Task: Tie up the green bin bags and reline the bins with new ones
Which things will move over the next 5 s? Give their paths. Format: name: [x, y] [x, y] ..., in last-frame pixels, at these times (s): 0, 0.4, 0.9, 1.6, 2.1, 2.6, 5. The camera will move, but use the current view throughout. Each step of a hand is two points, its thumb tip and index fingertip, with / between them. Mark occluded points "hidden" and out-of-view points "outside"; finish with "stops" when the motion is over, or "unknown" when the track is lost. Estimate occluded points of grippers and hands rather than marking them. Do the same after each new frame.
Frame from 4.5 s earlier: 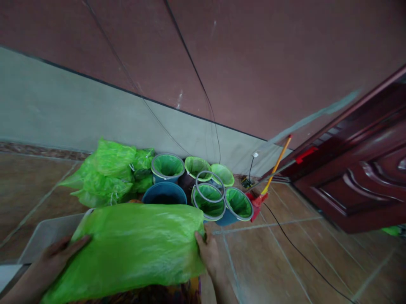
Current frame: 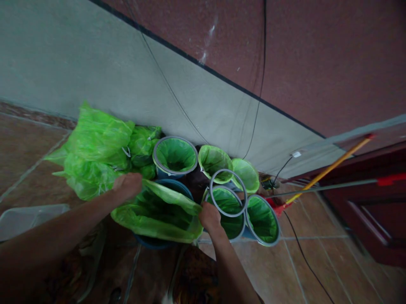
green plastic bin bag: [160, 215] [162, 217] [166, 210] [169, 215] [171, 217] [174, 221] [177, 216]
left hand: [141, 183]/[141, 187] [152, 186]/[150, 192] [156, 186]/[158, 188] [165, 195]/[165, 195] [163, 195]/[161, 199] [168, 201]/[168, 203] unknown
right hand: [204, 212]/[201, 210] [195, 209]/[194, 205] [191, 206]/[195, 190] [190, 197]/[187, 198] [193, 200]/[195, 185] [180, 200]/[174, 200] [202, 194]/[200, 198]

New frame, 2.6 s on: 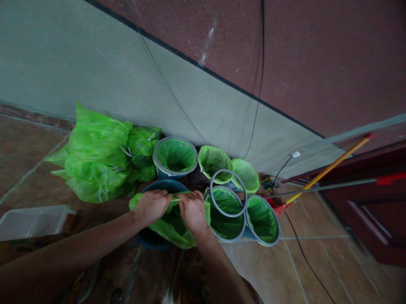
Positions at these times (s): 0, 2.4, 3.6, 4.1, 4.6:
green plastic bin bag: [174, 221] [177, 217] [175, 228] [177, 228] [169, 229]
right hand: [180, 200]/[174, 200] [202, 195]/[200, 199] [175, 203]/[174, 191] [183, 195]/[180, 196] [183, 194]/[177, 196]

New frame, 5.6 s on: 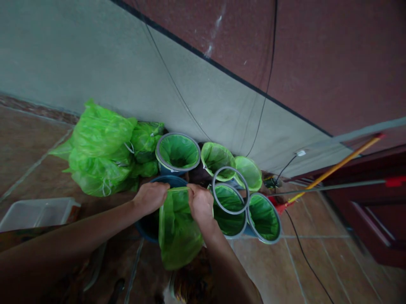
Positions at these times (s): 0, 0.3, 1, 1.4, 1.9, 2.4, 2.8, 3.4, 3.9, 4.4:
green plastic bin bag: [179, 226] [175, 215] [170, 215] [168, 216] [169, 219] [171, 221] [174, 223] [173, 226] [173, 229] [176, 226]
left hand: [167, 192]/[166, 196] [159, 187]/[158, 190] [166, 186]/[163, 188] [162, 182]/[160, 186] [165, 182]/[162, 185] [167, 186]/[164, 189] [162, 181]/[161, 185] [167, 187]/[166, 191] [168, 185]/[165, 190] [166, 182]/[162, 187]
right hand: [191, 189]/[186, 191] [204, 187]/[201, 185] [193, 197]/[194, 186] [195, 194]/[194, 198] [199, 199]/[201, 189] [199, 187]/[196, 187] [209, 201]/[208, 198] [190, 192]/[187, 195] [187, 202]/[189, 189] [200, 193]/[198, 197]

